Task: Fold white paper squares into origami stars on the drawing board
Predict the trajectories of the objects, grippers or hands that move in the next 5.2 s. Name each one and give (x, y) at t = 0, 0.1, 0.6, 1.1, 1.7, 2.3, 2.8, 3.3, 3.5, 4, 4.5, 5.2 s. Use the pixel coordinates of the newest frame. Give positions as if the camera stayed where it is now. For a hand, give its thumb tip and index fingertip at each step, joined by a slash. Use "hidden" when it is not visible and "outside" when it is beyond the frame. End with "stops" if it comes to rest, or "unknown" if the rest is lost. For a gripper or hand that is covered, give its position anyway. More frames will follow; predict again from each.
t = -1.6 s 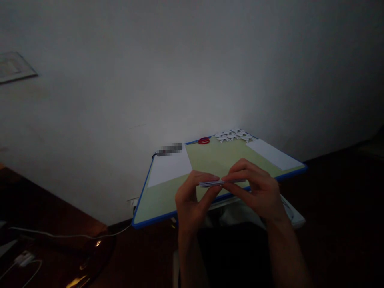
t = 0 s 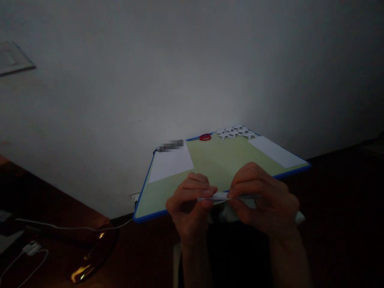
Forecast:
folded white paper: (222, 197) (223, 197) (223, 197) (226, 186) (222, 191) (216, 191) (204, 202) (200, 203) (199, 205) (198, 209) (196, 204) (205, 188)
left hand: (213, 201)/(213, 198) (211, 202)/(211, 198) (207, 202)/(208, 193) (213, 187)/(212, 188) (212, 190)/(210, 193) (195, 186)/(194, 189) (169, 198)/(175, 199) (218, 207)/(214, 202) (219, 210)/(213, 202) (230, 211)/(218, 203) (229, 204)/(214, 201) (205, 188)/(217, 192)
right hand: (228, 198)/(230, 199) (230, 198)/(232, 198) (226, 196)/(229, 197) (222, 201)/(223, 182) (223, 194)/(226, 191) (224, 196)/(226, 191) (210, 214)/(210, 197) (220, 207)/(220, 195) (227, 204)/(228, 195) (230, 206)/(231, 200) (230, 205)/(231, 202) (231, 194)/(234, 197)

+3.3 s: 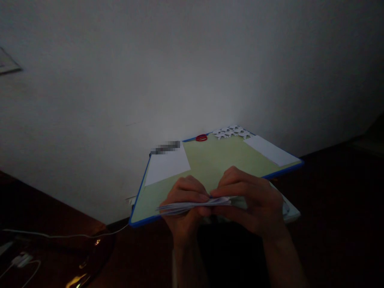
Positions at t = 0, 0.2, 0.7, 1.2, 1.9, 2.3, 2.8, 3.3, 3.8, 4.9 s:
folded white paper: (194, 206) (193, 208) (192, 213) (190, 208) (199, 191) (205, 181) (211, 180) (217, 169) (214, 166) (216, 187)
left hand: (212, 210)/(208, 204) (213, 213)/(207, 205) (224, 213)/(211, 206) (223, 206)/(208, 204) (199, 190)/(211, 194) (207, 183)/(213, 180) (206, 180)/(208, 182) (219, 178)/(217, 179) (197, 173)/(206, 176) (210, 178)/(210, 189)
right hand: (215, 209)/(214, 198) (221, 206)/(222, 197) (224, 208)/(225, 202) (224, 207)/(224, 205) (225, 196)/(228, 199) (223, 186)/(225, 186) (215, 187)/(212, 172) (231, 166)/(237, 165) (229, 167)/(229, 163) (221, 179)/(224, 186)

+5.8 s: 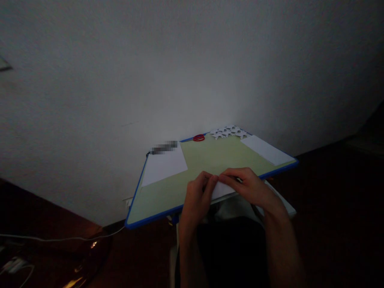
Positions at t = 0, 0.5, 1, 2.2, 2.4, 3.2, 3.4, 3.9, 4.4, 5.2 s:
folded white paper: (221, 190) (215, 186) (213, 178) (212, 187) (212, 186) (216, 186) (218, 186) (208, 185) (208, 184) (211, 168)
left hand: (216, 177)/(216, 186) (211, 176)/(209, 186) (179, 178)/(203, 176) (209, 191)/(205, 188) (207, 189)/(205, 187) (205, 188)/(203, 183) (204, 189)/(205, 188) (191, 175)/(193, 177) (189, 177)/(192, 175) (204, 173)/(202, 173)
right hand: (218, 178)/(219, 187) (217, 177)/(213, 175) (220, 182)/(216, 179) (217, 189)/(216, 186) (218, 189)/(216, 186) (218, 189)/(218, 187) (219, 189)/(218, 187) (209, 185)/(209, 186) (208, 183)/(210, 185) (217, 173)/(214, 171)

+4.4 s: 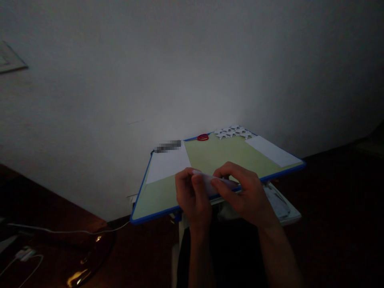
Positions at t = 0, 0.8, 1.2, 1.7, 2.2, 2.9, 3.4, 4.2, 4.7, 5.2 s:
folded white paper: (214, 183) (216, 168) (208, 169) (206, 170) (213, 171) (212, 180) (212, 180) (208, 177) (210, 176) (213, 176)
left hand: (195, 175)/(197, 174) (209, 172)/(207, 172) (206, 172)/(205, 167) (206, 174)/(203, 163) (211, 178)/(207, 174) (213, 178)/(211, 177) (222, 179)/(215, 167) (217, 178)/(212, 169) (222, 177)/(210, 173) (217, 176)/(215, 165)
right hand: (213, 182)/(216, 184) (222, 172)/(220, 170) (219, 173)/(213, 167) (217, 174)/(212, 165) (219, 173)/(221, 152) (217, 174)/(210, 163) (219, 171)/(220, 170) (221, 180)/(219, 178) (221, 170)/(214, 166) (220, 173)/(215, 168)

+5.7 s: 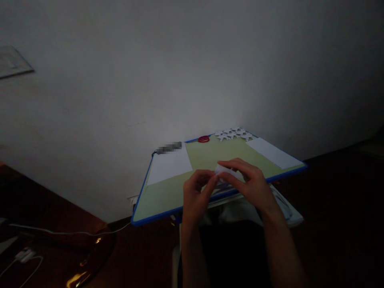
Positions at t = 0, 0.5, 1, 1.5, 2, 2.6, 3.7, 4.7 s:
left hand: (219, 178)/(215, 177) (216, 172)/(215, 174) (218, 171)/(216, 173) (220, 175)/(218, 175) (219, 173)/(218, 175) (221, 175)/(219, 176) (217, 176)/(218, 177) (220, 181)/(218, 186)
right hand: (221, 174)/(218, 164) (223, 171)/(220, 167) (223, 171)/(221, 168) (224, 172)/(223, 169) (223, 173)/(222, 171) stops

